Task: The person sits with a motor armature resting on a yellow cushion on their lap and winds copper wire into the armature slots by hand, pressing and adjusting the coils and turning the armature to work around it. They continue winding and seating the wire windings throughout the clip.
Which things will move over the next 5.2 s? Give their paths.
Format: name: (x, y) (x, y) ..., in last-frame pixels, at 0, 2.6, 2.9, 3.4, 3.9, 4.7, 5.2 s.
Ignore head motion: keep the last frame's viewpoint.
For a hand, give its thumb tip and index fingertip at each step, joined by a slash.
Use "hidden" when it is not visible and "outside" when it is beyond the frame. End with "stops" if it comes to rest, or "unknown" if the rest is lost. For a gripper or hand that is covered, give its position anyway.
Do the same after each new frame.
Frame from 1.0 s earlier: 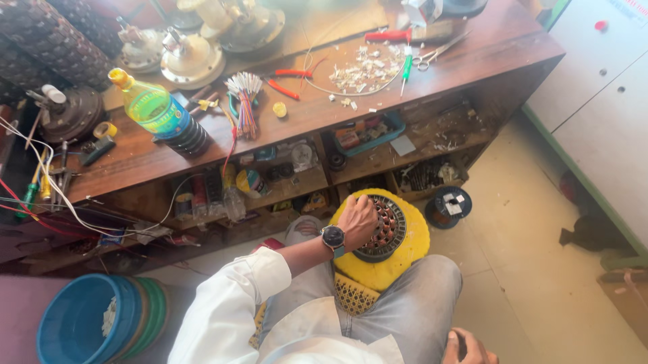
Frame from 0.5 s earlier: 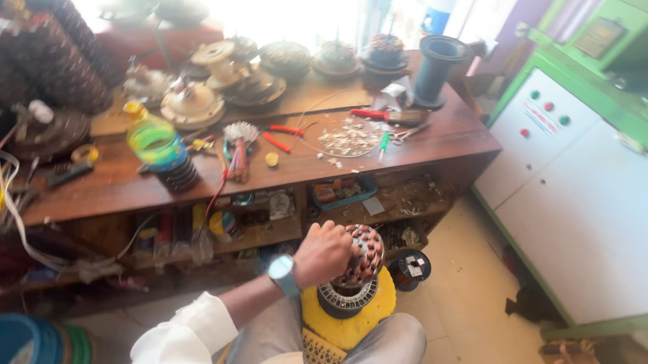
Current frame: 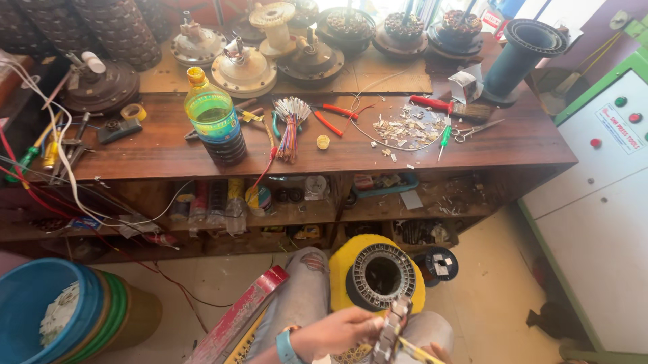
left hand: (377, 324)/(381, 336) (343, 168)/(342, 152) (339, 154)/(338, 138) (347, 163)/(352, 151) (360, 160)/(356, 137) (362, 168)/(346, 135) (361, 169)/(345, 136)
right hand: (411, 321)/(416, 319) (575, 268)/(571, 274) outside outside (451, 253)/(462, 246) (458, 188)/(467, 180) (498, 216)/(504, 205)

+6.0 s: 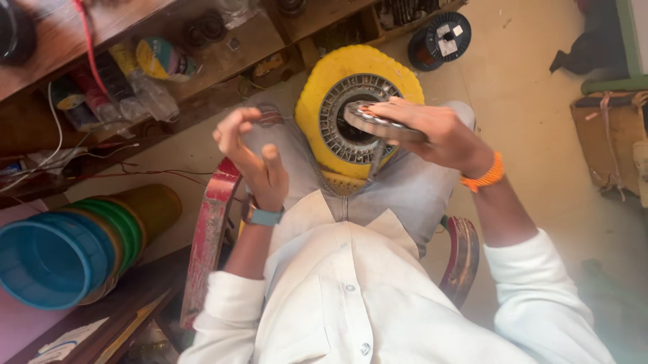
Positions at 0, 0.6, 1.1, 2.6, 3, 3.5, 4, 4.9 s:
motor armature with shaft and yellow tape: (385, 123) (375, 108) (358, 99) (364, 106) (362, 108) (364, 105) (366, 76) (363, 103)
left hand: (273, 146)/(244, 118) (370, 133)/(378, 100) (354, 104)/(356, 88) (367, 127)/(371, 92) (362, 120)/(372, 100) (367, 114)/(369, 62) (373, 76)/(362, 0) (365, 111)/(388, 93)
right hand: (387, 136)/(376, 103) (425, 152)/(421, 123) (415, 157)/(414, 139) (408, 157)/(407, 144) (408, 159)/(407, 146) (406, 162)/(404, 149) stops

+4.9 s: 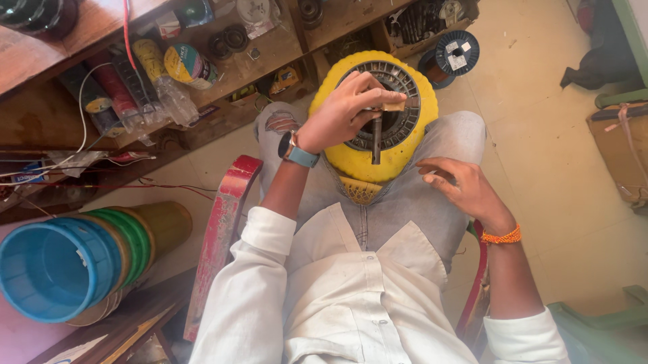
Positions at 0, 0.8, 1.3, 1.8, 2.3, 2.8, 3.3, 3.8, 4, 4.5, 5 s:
left hand: (379, 117)/(404, 93) (383, 114)/(393, 92) (381, 136)/(391, 122) (368, 131)/(371, 116) (375, 113)/(362, 65) (374, 113)/(369, 87) (375, 115)/(368, 90) (374, 139)/(384, 126) (393, 163)/(401, 152) (394, 122)/(393, 122) (389, 116)/(373, 108)
right hand: (426, 177)/(422, 164) (430, 149)/(427, 133) (395, 141)/(398, 135) (426, 151)/(424, 144) (429, 151)/(426, 144) (429, 106)/(424, 99) (436, 136)/(433, 129) (415, 189)/(412, 180) (418, 191)/(414, 182) (416, 71)/(416, 69) (423, 69)/(420, 67)

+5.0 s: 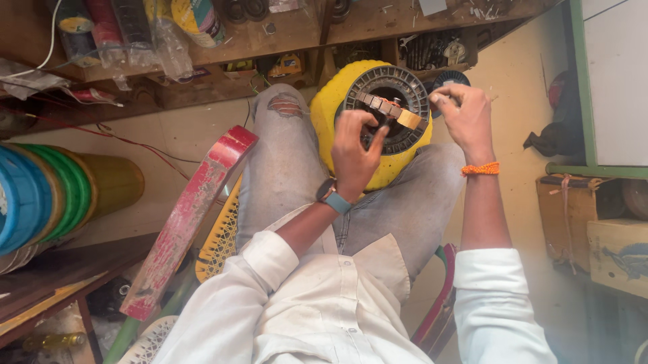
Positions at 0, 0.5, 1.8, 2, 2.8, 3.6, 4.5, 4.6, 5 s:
motor armature with shaft and yellow tape: (391, 110) (381, 120) (386, 118) (386, 114) (394, 116) (385, 121) (384, 118) stops
left hand: (390, 125)/(378, 113) (375, 129)/(399, 74) (376, 131)/(397, 117) (376, 151)/(389, 144) (395, 143)/(373, 100) (384, 137)/(406, 82) (373, 151)/(389, 144) (378, 156)/(387, 151) (391, 137)/(388, 130)
right hand: (432, 91)/(429, 89) (434, 144)/(428, 141) (395, 157)/(384, 147) (394, 175)/(391, 165) (424, 121)/(427, 117) (434, 111)/(434, 113) (381, 169)/(386, 163) (388, 172)/(393, 166) (411, 116)/(416, 112)

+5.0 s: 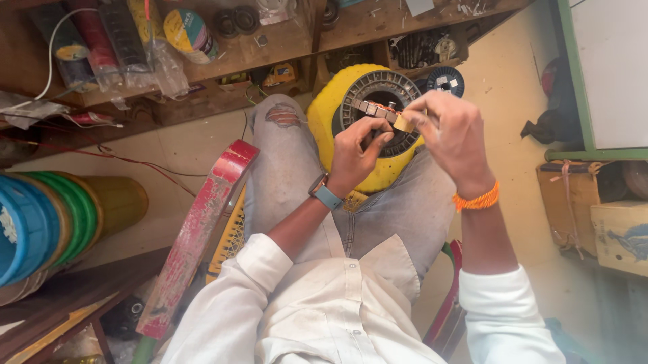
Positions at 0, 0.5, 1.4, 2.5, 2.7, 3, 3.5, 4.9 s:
left hand: (390, 136)/(387, 129) (385, 130)/(379, 124) (383, 131)/(403, 115) (397, 155)/(397, 149) (398, 151)/(398, 145) (397, 135)/(399, 133) (398, 126)/(391, 121) (389, 156)/(401, 150)
right hand: (408, 114)/(413, 110) (402, 101)/(404, 97) (407, 144)/(408, 140) (424, 168)/(425, 159) (426, 149)/(430, 142) (420, 110)/(421, 102) (424, 89)/(425, 85) (405, 172)/(408, 162)

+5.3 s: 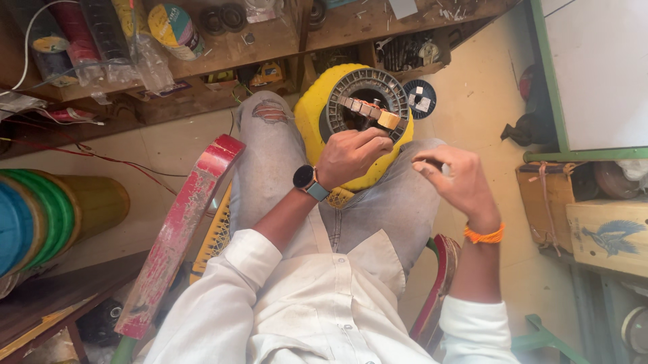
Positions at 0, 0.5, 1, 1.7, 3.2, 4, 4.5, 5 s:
left hand: (383, 151)/(385, 147) (394, 162)/(395, 157) (374, 147)/(371, 142) (382, 135)/(374, 113) (382, 159)/(385, 150) (382, 133)/(370, 120) (377, 128)/(395, 79) (375, 133)/(390, 111)
right hand: (419, 168)/(420, 160) (441, 200)/(441, 185) (409, 117)/(411, 115) (406, 99)/(408, 96) (391, 168)/(395, 163) (407, 103)/(408, 100) (417, 132)/(415, 131) (383, 153)/(386, 149)

